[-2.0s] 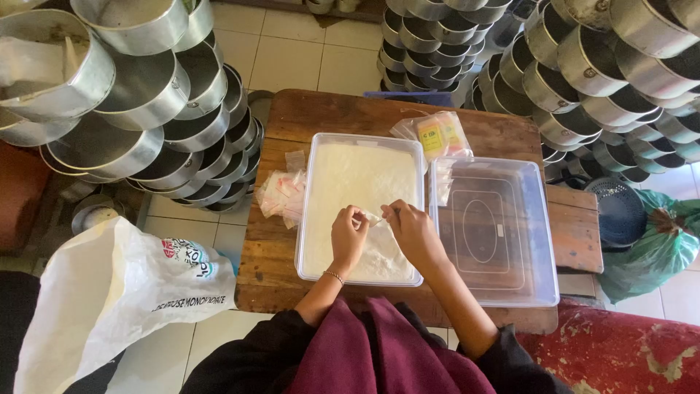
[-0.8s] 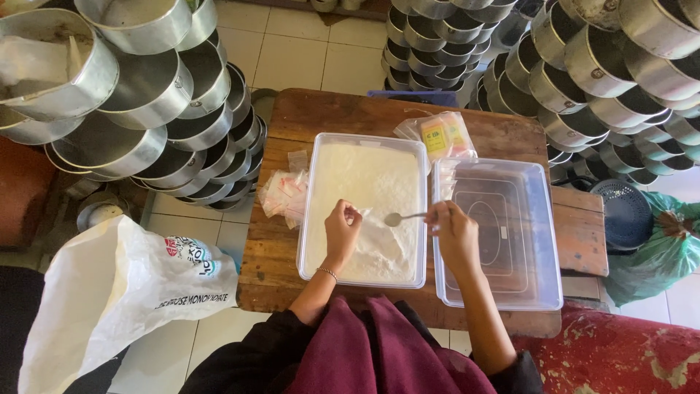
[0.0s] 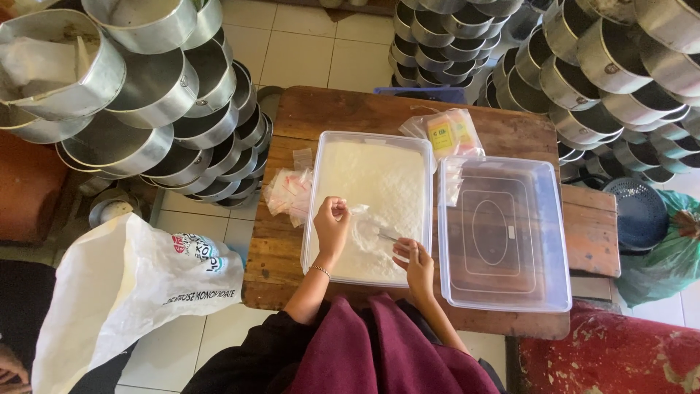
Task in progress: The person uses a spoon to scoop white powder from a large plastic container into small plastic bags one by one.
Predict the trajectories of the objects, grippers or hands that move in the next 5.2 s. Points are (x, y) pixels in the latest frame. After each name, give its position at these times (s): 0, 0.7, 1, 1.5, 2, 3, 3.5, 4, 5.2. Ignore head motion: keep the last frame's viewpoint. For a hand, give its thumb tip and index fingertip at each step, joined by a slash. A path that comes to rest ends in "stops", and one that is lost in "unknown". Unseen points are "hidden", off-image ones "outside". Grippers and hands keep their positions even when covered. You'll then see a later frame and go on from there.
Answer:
metal spoon: (400, 243) (401, 246) (402, 244) (412, 232) (399, 226) (394, 223) (390, 212) (390, 218) (389, 206)
small clear plastic bag: (357, 210) (356, 215) (357, 215) (364, 218) (368, 219) (369, 218) (374, 212) stops
left hand: (347, 211)/(344, 204) (350, 214)/(346, 209) (351, 214)/(348, 210) (357, 216)/(355, 213) (359, 218)/(357, 216) (362, 218)/(361, 216) (368, 213)/(366, 210) (366, 209)/(364, 207) (376, 211)/(373, 202)
right hand: (415, 242)/(401, 240) (434, 246)/(415, 246) (439, 243)/(420, 244) (453, 232)/(435, 233) (437, 226)/(418, 231) (424, 224)/(407, 229) (401, 206)/(393, 215) (410, 218)/(397, 225) (392, 189)/(397, 198)

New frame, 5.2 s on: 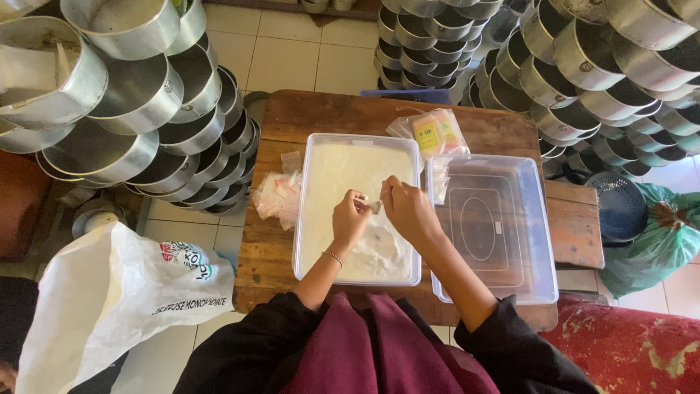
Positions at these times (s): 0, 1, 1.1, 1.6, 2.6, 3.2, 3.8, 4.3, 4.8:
metal spoon: (382, 200) (401, 252) (402, 258) (402, 267) stops
left hand: (369, 209)/(366, 201) (357, 210)/(355, 206) (357, 210)/(356, 206) (360, 217)/(360, 207) (367, 216)/(366, 209) (364, 214)/(364, 210) (362, 211)/(364, 208) (358, 212)/(357, 213) (376, 222)/(373, 216)
right hand: (384, 185)/(389, 194) (424, 257)/(421, 243) (424, 270)/(424, 256) (414, 245)/(417, 231) (378, 210)/(378, 208) (373, 212)/(376, 211) (380, 209)/(379, 210) (381, 214)/(383, 211) (384, 214)/(386, 212)

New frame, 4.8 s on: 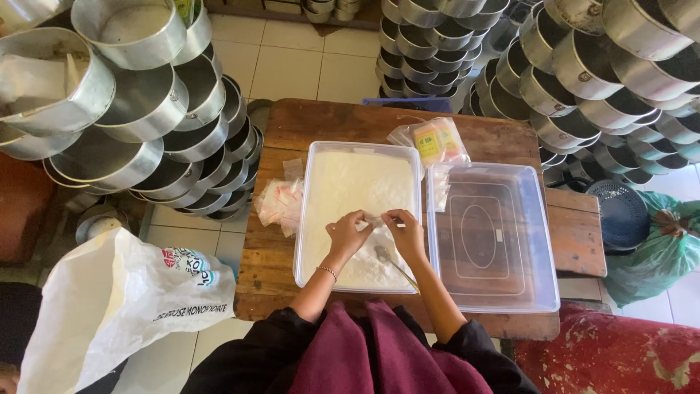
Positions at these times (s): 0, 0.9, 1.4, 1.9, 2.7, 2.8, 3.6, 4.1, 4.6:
small clear plastic bag: (374, 221) (433, 212) (447, 205) (446, 204) (438, 214) stops
small clear plastic bag: hidden hidden hidden hidden hidden hidden hidden (259, 221) (285, 209)
left hand: (375, 227)/(372, 221) (433, 208)/(433, 204) (442, 199)/(441, 198) (442, 194)/(444, 183) (371, 187)/(366, 191) (338, 192)/(336, 199) (261, 235)/(257, 225) (257, 233)/(251, 224) (286, 218)/(279, 212)
right hand: (383, 218)/(385, 216) (442, 210)/(443, 210) (458, 204)/(459, 203) (446, 206)/(453, 198) (394, 181)/(397, 175) (358, 194)/(359, 189) (266, 216)/(268, 210) (264, 212)/(269, 215) (293, 207)/(297, 209)

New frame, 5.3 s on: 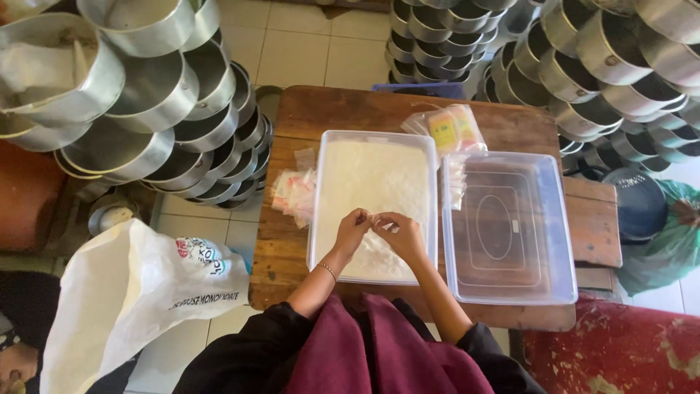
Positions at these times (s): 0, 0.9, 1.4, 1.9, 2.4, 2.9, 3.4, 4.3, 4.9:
metal spoon: hidden hidden hidden hidden hidden (411, 252) (413, 241) (400, 229) (413, 227)
small clear plastic bag: (373, 221) (384, 224) (384, 225) (385, 221) (382, 219) (365, 212) (355, 213) stops
left hand: (375, 218)/(373, 221) (384, 225)/(381, 225) (381, 229)/(376, 228) (383, 219)/(382, 218) (378, 225)/(377, 220) (367, 213)/(365, 214) (355, 213)/(354, 213) (349, 214)/(348, 214) (356, 210)/(352, 213)
right hand: (375, 230)/(375, 218) (388, 229)/(389, 230) (389, 226)/(391, 226) (387, 227)/(389, 221) (387, 219)/(387, 217) (421, 257)/(429, 254) (424, 248)/(419, 247) (426, 230)/(411, 227) (447, 228)/(429, 227)

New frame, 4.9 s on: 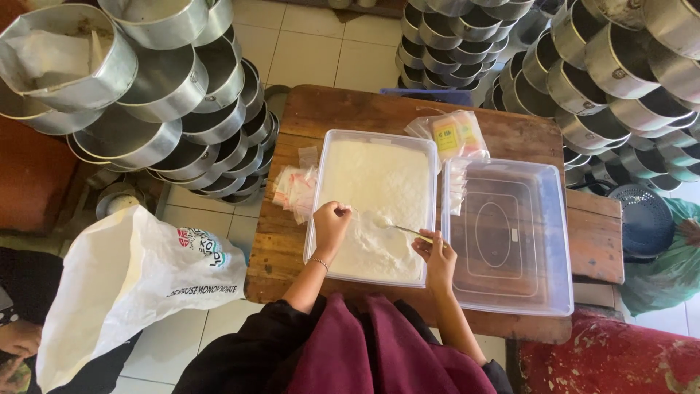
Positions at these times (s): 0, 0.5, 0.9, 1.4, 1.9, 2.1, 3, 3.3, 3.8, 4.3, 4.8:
metal spoon: (408, 230) (402, 218) (395, 213) (385, 208) (376, 209) (373, 209) (414, 246) (400, 240) (405, 237) (409, 224) (399, 210)
small clear plastic bag: (348, 211) (355, 211) (361, 213) (366, 214) (369, 216) (368, 216) (350, 214) (352, 217) (350, 216) (359, 213) (365, 212)
left hand: (351, 211)/(348, 213) (355, 211)/(352, 213) (358, 210)/(356, 213) (362, 211)/(360, 212) (367, 214)/(365, 215) (368, 215)/(366, 215) (348, 210)/(345, 211) (349, 212)/(345, 214) (348, 212)/(344, 213) (355, 209)/(353, 210) (363, 213)/(363, 211)
right hand: (441, 232)/(424, 230) (436, 215)/(416, 219) (421, 203)/(405, 210) (399, 194)/(392, 206) (376, 192)/(378, 208) (370, 193)/(375, 208) (438, 247)/(424, 252) (415, 241)/(400, 240) (438, 235)/(417, 239) (450, 220)/(427, 227) (435, 192)/(416, 206)

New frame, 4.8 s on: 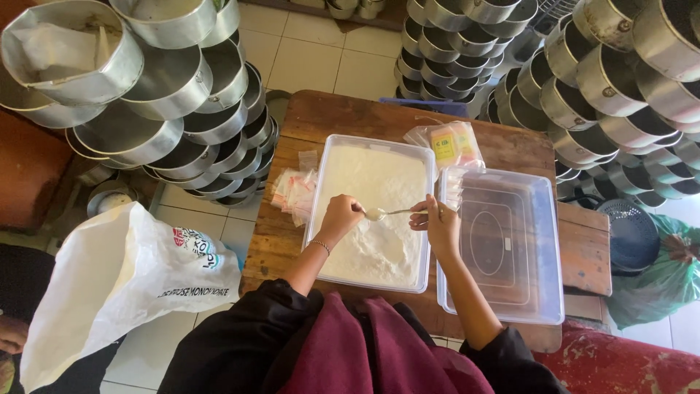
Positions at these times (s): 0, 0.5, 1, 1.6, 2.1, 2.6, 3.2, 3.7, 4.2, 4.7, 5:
metal spoon: (398, 212) (388, 209) (377, 213) (374, 209) (403, 225) (399, 253) (397, 272) stops
right hand: (433, 196)/(415, 209) (398, 190)/(393, 207) (374, 190)/(380, 210) (369, 187)/(376, 206) (412, 237)/(408, 242) (396, 288)/(392, 272) (385, 241)/(391, 229) (382, 223)/(383, 221) (383, 218)/(383, 216) (380, 218)/(379, 217) (376, 216)/(376, 215)

